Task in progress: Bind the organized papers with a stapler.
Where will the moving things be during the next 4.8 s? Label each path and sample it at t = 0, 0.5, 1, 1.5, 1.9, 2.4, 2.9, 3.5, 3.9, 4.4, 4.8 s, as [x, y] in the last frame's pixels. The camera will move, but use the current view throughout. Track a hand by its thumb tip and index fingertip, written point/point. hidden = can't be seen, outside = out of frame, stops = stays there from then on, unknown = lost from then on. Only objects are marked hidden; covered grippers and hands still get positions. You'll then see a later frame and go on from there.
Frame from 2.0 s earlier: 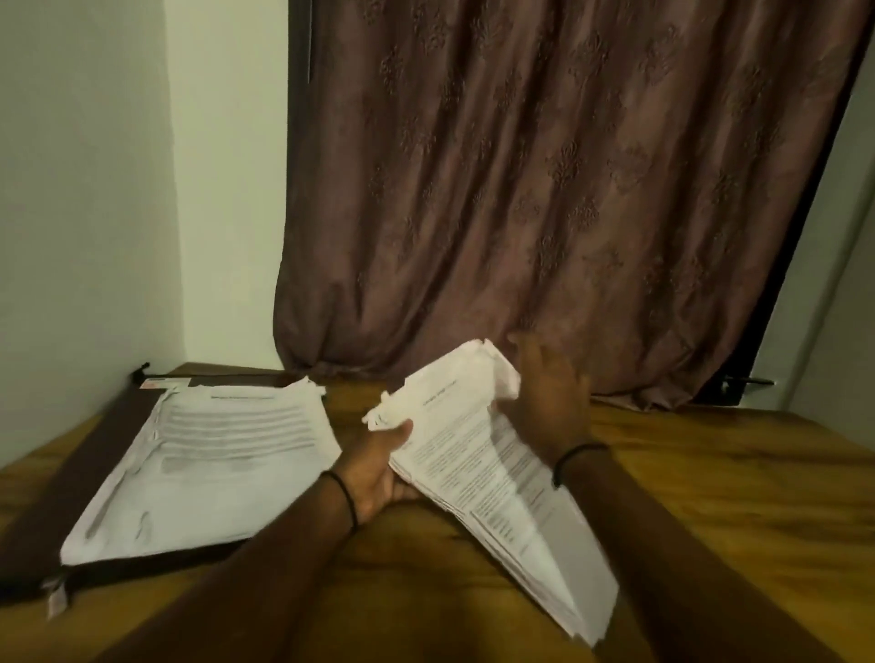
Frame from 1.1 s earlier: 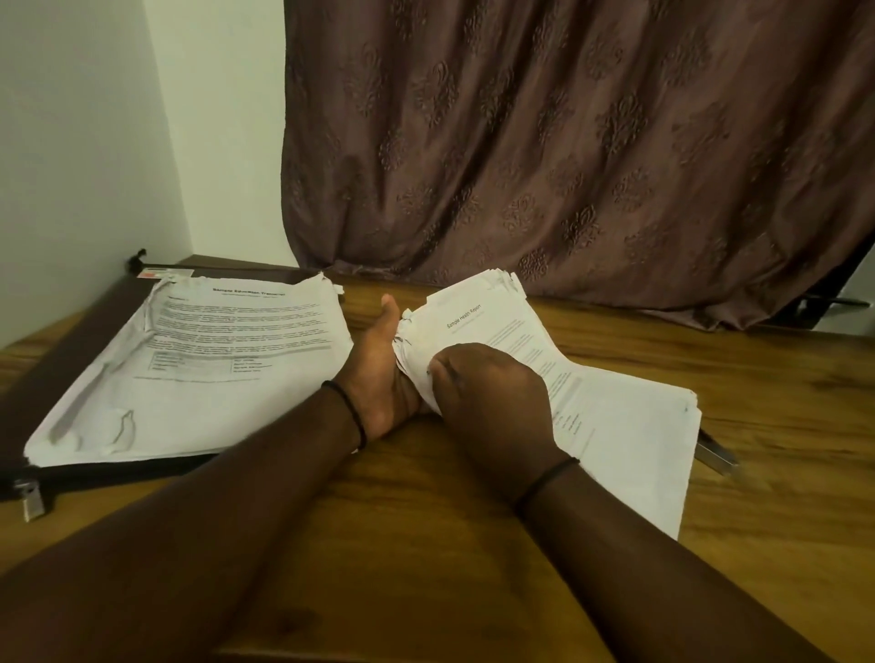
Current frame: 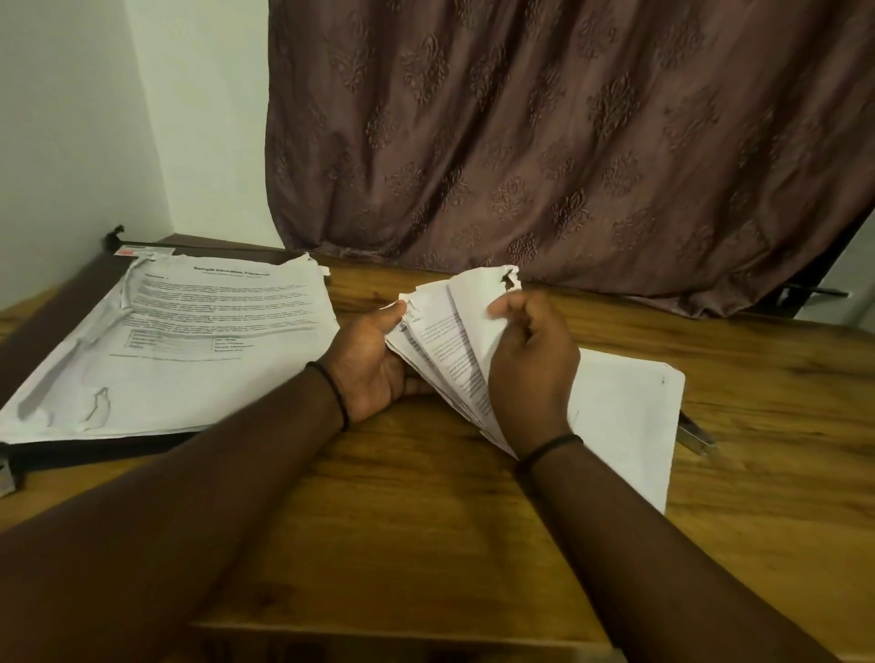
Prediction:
health report paper stack: [581, 403] [559, 392] [584, 398] [563, 388] [561, 392] [555, 394] [570, 395] [561, 397] [574, 397] [557, 379] [514, 327]
left hand: [401, 303]/[440, 311] [403, 305]/[438, 306] [404, 305]/[438, 307] [400, 302]/[437, 309] [374, 282]/[442, 303] [370, 276]/[445, 302] [397, 297]/[440, 309] [414, 303]/[452, 311] [417, 334]/[441, 318] [442, 300]/[463, 308] [431, 230]/[439, 207]
right hand: [518, 317]/[497, 302] [434, 335]/[434, 339] [532, 317]/[510, 296] [455, 320]/[456, 303] [451, 327]/[445, 323] [416, 341]/[427, 339] [485, 306]/[483, 301] [419, 344]/[436, 317] [497, 315]/[509, 270] [470, 315]/[471, 284] [561, 233]/[626, 203]

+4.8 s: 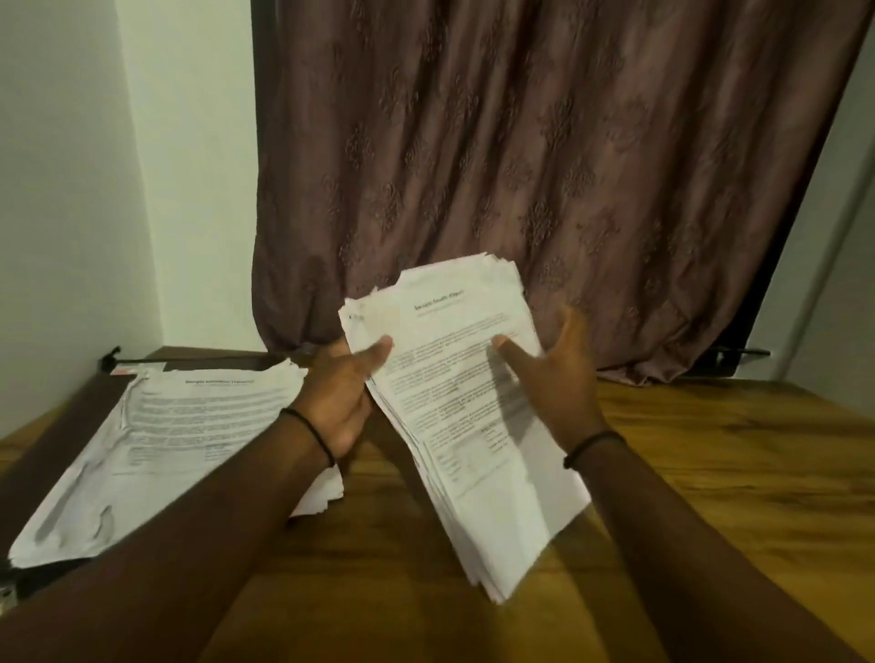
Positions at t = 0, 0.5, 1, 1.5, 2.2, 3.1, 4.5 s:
health report paper stack: [468, 417] [453, 371] [449, 386] [462, 398] [449, 449] [440, 397] [428, 385]
blue and silver stapler: [614, 500] [614, 500] hidden hidden hidden [560, 247] [544, 288]
left hand: [392, 343]/[399, 323] [402, 227]/[415, 219] [408, 329]/[415, 319] [409, 334]/[418, 328] [396, 370]/[409, 369] [401, 305]/[412, 312] [412, 282]/[421, 289]
right hand: [497, 338]/[545, 309] [527, 291]/[528, 270] [505, 347]/[509, 327] [507, 354]/[509, 342] [596, 446]/[625, 431] [536, 269]/[542, 243] [529, 302]/[522, 275]

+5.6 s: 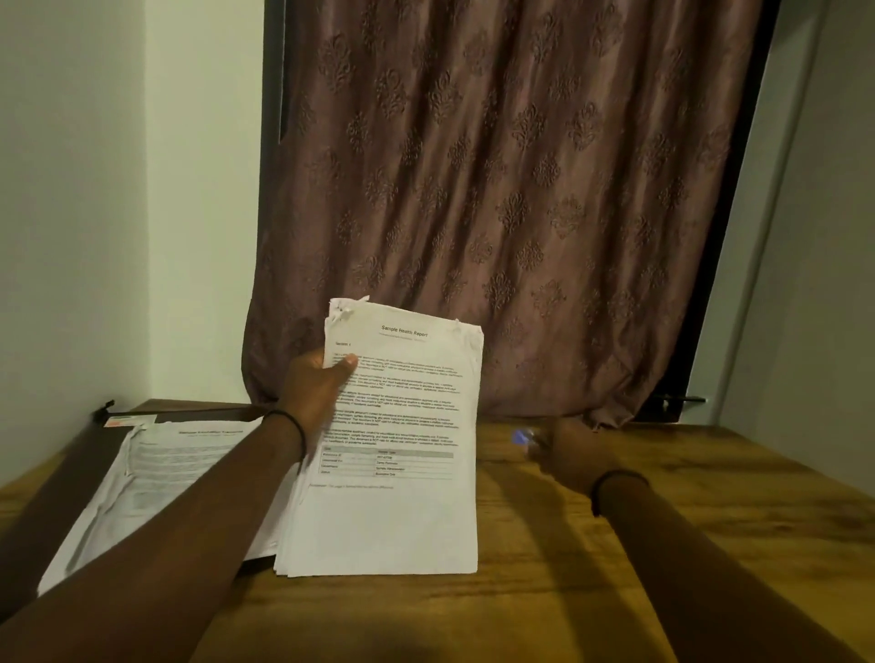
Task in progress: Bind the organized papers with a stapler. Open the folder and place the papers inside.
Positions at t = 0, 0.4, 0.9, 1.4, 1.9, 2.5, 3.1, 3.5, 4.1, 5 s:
health report paper stack: [392, 440] [391, 448] [395, 428] [365, 432] [224, 487] [329, 478] [521, 500] [539, 497] stops
education transcript paper stack: [157, 481] [157, 481] [157, 481] [157, 481] [157, 481] [214, 571] [444, 537] [449, 527] [455, 513] [455, 513]
brown zippered folder: [57, 506] [57, 506] [57, 506] [57, 506] [57, 506] [57, 506] [57, 506] [57, 506] [175, 492] [191, 562]
blue and silver stapler: [530, 439] [537, 515] [541, 515] [544, 514] [547, 514] [547, 514] hidden hidden hidden hidden
left hand: [356, 357]/[363, 361] [353, 366]/[360, 370] [338, 344]/[346, 343] [318, 376]/[321, 372] [174, 435]/[158, 422] [273, 454]/[270, 441] [469, 481]/[452, 467] [251, 416]/[245, 423] [130, 473]/[102, 489] [190, 562]/[180, 523]
right hand: [523, 443]/[539, 445] [501, 469]/[521, 482] [451, 393]/[450, 386] [416, 412]/[412, 404] [298, 464]/[310, 454] [364, 460]/[373, 457] [566, 491]/[584, 496] [371, 429]/[375, 441] [283, 472]/[298, 480] [191, 612]/[216, 624]

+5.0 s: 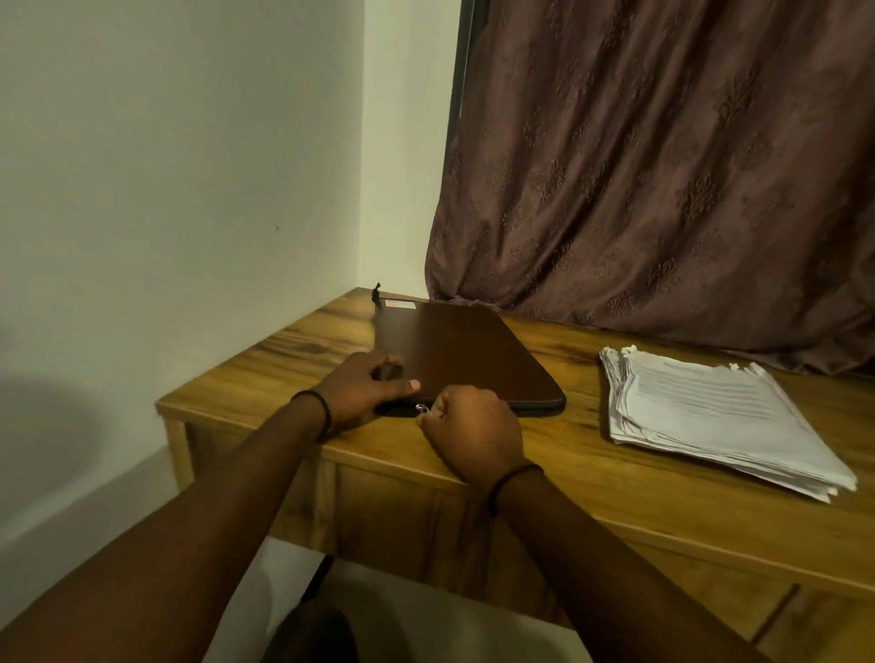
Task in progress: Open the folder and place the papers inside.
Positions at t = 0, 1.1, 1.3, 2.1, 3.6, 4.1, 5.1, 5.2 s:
brown zippered folder: [451, 353] [430, 340] [427, 337] [398, 338] [395, 335] [414, 346] [427, 325] [434, 315]
left hand: [418, 381]/[406, 358] [441, 376]/[460, 347] [422, 369]/[443, 345] [434, 384]/[426, 380] [476, 376]/[495, 342] [421, 390]/[454, 367] [368, 322]/[372, 331] [383, 297]/[391, 306]
right hand: [422, 410]/[438, 423] [476, 390]/[483, 408] [503, 379]/[510, 397] [460, 370]/[470, 388] [502, 383]/[506, 401] [565, 379]/[560, 377] [491, 294]/[499, 300] [496, 285]/[502, 292]

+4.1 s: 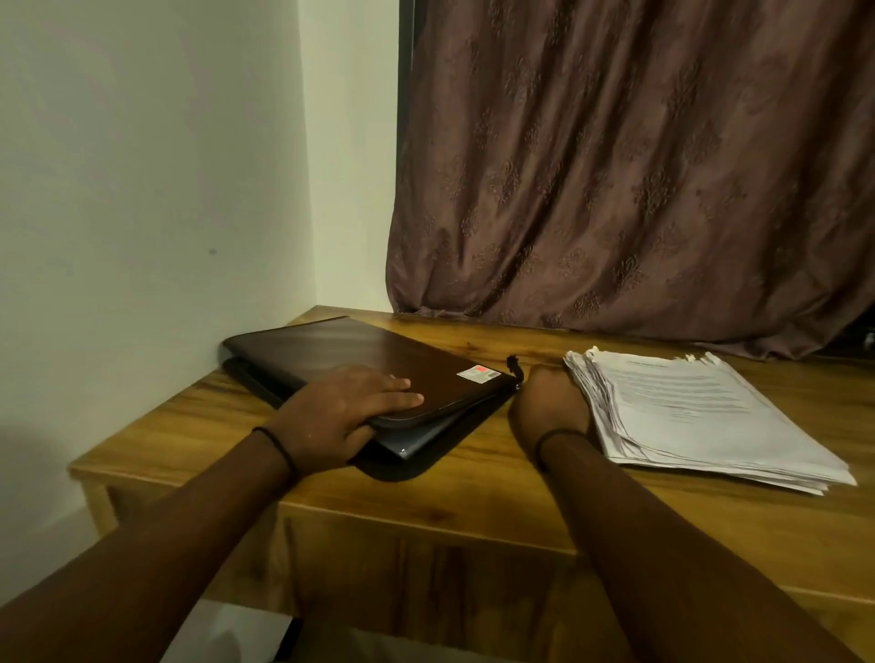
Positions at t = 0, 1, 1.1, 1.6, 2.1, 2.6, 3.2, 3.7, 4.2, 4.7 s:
brown zippered folder: [369, 372] [385, 349] [390, 339] [499, 337] [470, 360] [409, 366] [378, 364] [395, 393] [396, 423] [403, 427]
left hand: [377, 422]/[413, 393] [317, 349]/[323, 358] [330, 321]/[341, 329] [481, 212]/[488, 221] [428, 202]/[431, 241] [369, 241]/[358, 264] [289, 321]/[296, 330] [278, 389]/[289, 405] [251, 428]/[271, 482] [452, 347]/[442, 399]
right hand: [534, 392]/[530, 390] [446, 310]/[457, 314] [451, 301]/[459, 306] [578, 323]/[583, 330] [542, 398]/[531, 403] [483, 427]/[484, 466] [412, 388]/[431, 375] [439, 403]/[462, 388] [449, 433]/[474, 411] [602, 414]/[607, 388]

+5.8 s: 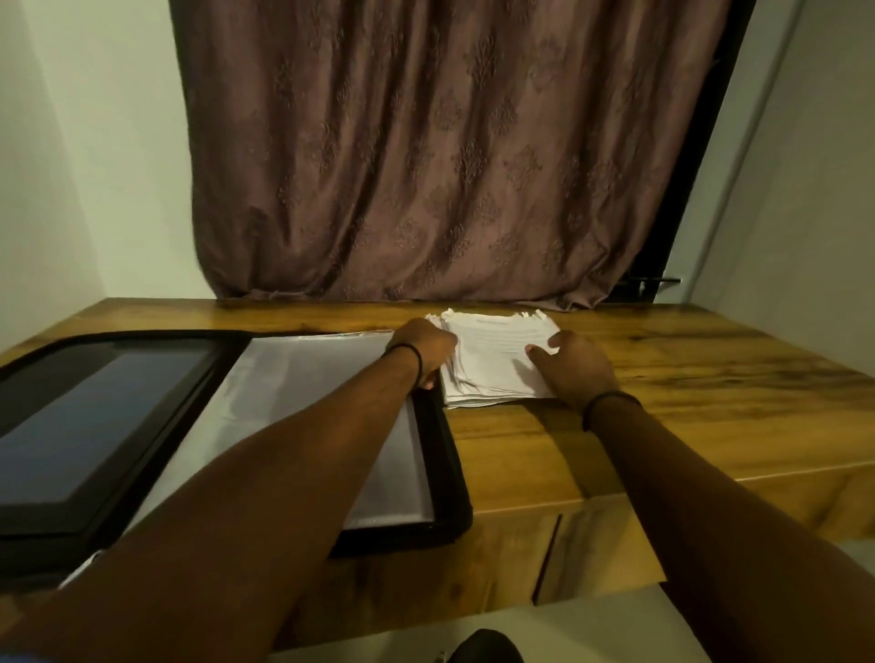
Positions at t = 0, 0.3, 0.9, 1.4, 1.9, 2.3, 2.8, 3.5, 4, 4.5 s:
health report paper stack: [499, 355] [505, 357] [486, 302] [203, 271] [136, 384] [150, 409] [160, 341] [299, 269] [403, 255] [362, 251]
education transcript paper stack: [472, 399] [477, 403] [443, 401] [170, 378] [155, 461] [181, 484] [199, 462] stops
left hand: [454, 337]/[445, 352] [469, 336]/[456, 342] [460, 318]/[455, 325] [126, 284]/[147, 281] [61, 379]/[22, 365] [58, 410]/[9, 361] [62, 309]/[1, 310] [260, 260]/[264, 247] [300, 330]/[301, 339] [302, 295]/[301, 285]
right hand: [529, 342]/[551, 344] [547, 350]/[562, 367] [515, 267]/[522, 262] [263, 274]/[272, 264] [202, 376]/[211, 367] [230, 394]/[241, 381] [246, 324]/[233, 315] [334, 290]/[327, 270] [412, 290]/[414, 277] [376, 291]/[378, 277]

